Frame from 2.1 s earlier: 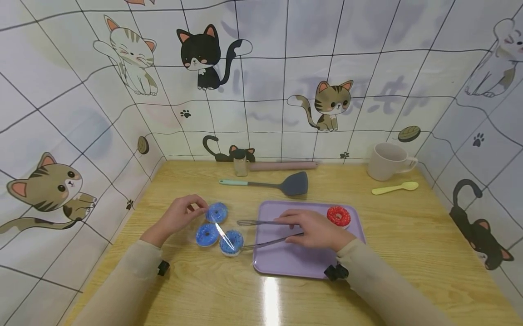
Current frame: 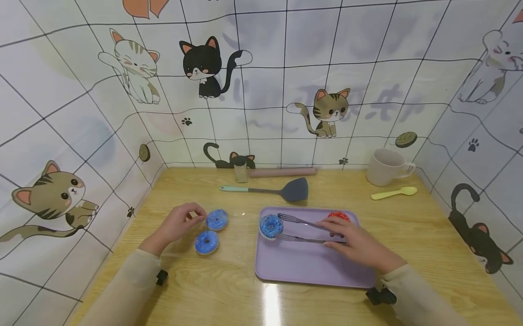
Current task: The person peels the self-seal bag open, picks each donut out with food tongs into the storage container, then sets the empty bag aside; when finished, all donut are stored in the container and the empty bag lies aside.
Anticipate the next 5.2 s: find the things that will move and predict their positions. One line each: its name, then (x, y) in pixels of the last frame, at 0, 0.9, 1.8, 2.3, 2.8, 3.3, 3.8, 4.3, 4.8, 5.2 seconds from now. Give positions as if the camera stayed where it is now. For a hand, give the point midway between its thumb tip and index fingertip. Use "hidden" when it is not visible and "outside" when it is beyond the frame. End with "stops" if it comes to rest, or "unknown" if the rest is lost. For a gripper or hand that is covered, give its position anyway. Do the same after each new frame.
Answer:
metal food tongs: (311, 232) (326, 229) (328, 228) (310, 231) (286, 232) (264, 237) (248, 238) (244, 238) (244, 238) (249, 237)
blue frosted donut: (271, 226) (289, 220) stops
right hand: (323, 236) (338, 233) (341, 232) (323, 236) (298, 236) (274, 238) (259, 238) (254, 238) (254, 238) (260, 238)

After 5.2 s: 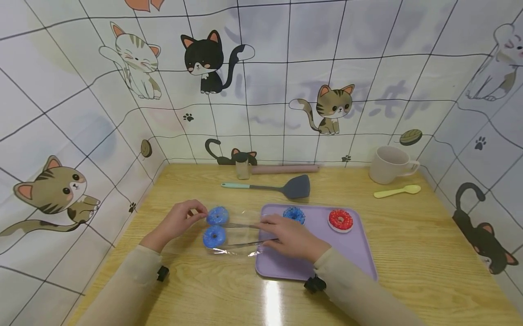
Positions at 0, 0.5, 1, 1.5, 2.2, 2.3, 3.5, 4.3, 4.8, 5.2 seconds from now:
metal food tongs: (250, 235) (270, 235) (297, 235) (328, 237) (370, 248) (376, 249) (392, 258) (339, 239) (299, 231) (282, 228)
blue frosted donut: (214, 237) (234, 235) (258, 232) (286, 232) (325, 241) (330, 243) (346, 251) stops
right hand: (261, 235) (281, 236) (308, 238) (340, 240) (382, 250) (389, 252) (406, 259) (349, 244) (308, 234) (293, 232)

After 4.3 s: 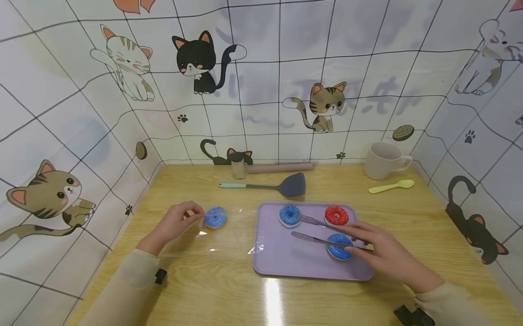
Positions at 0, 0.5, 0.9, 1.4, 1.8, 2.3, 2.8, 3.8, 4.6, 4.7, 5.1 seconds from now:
metal food tongs: (333, 235) (295, 228) (278, 226) (260, 224) (255, 223) (249, 222) (247, 223) (280, 233) (314, 245) (319, 247) (327, 251)
blue frosted donut: (215, 217) (215, 217) (215, 217) (215, 217) (215, 217) (215, 217) (215, 218) (241, 228) (274, 237) (277, 239) (284, 243)
right hand: (344, 240) (303, 231) (289, 229) (270, 225) (263, 224) (257, 223) (255, 223) (288, 234) (327, 249) (330, 250) (338, 254)

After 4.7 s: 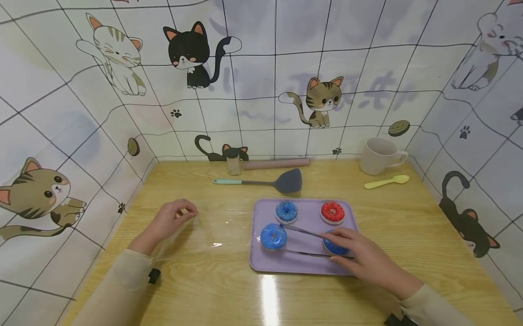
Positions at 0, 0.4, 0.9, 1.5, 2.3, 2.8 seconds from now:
metal food tongs: (315, 244) (323, 248) (327, 247) (329, 250) (377, 223) (401, 218)
clear self-seal bag: (207, 230) (207, 229) (206, 230) (205, 230) (186, 240) (176, 242)
blue frosted donut: (273, 236) (281, 240) (283, 240) stops
left hand: (199, 214) (199, 214) (198, 215) (197, 215) (186, 217) (182, 220)
right hand: (327, 247) (335, 251) (337, 251) (341, 253) (383, 226) (409, 225)

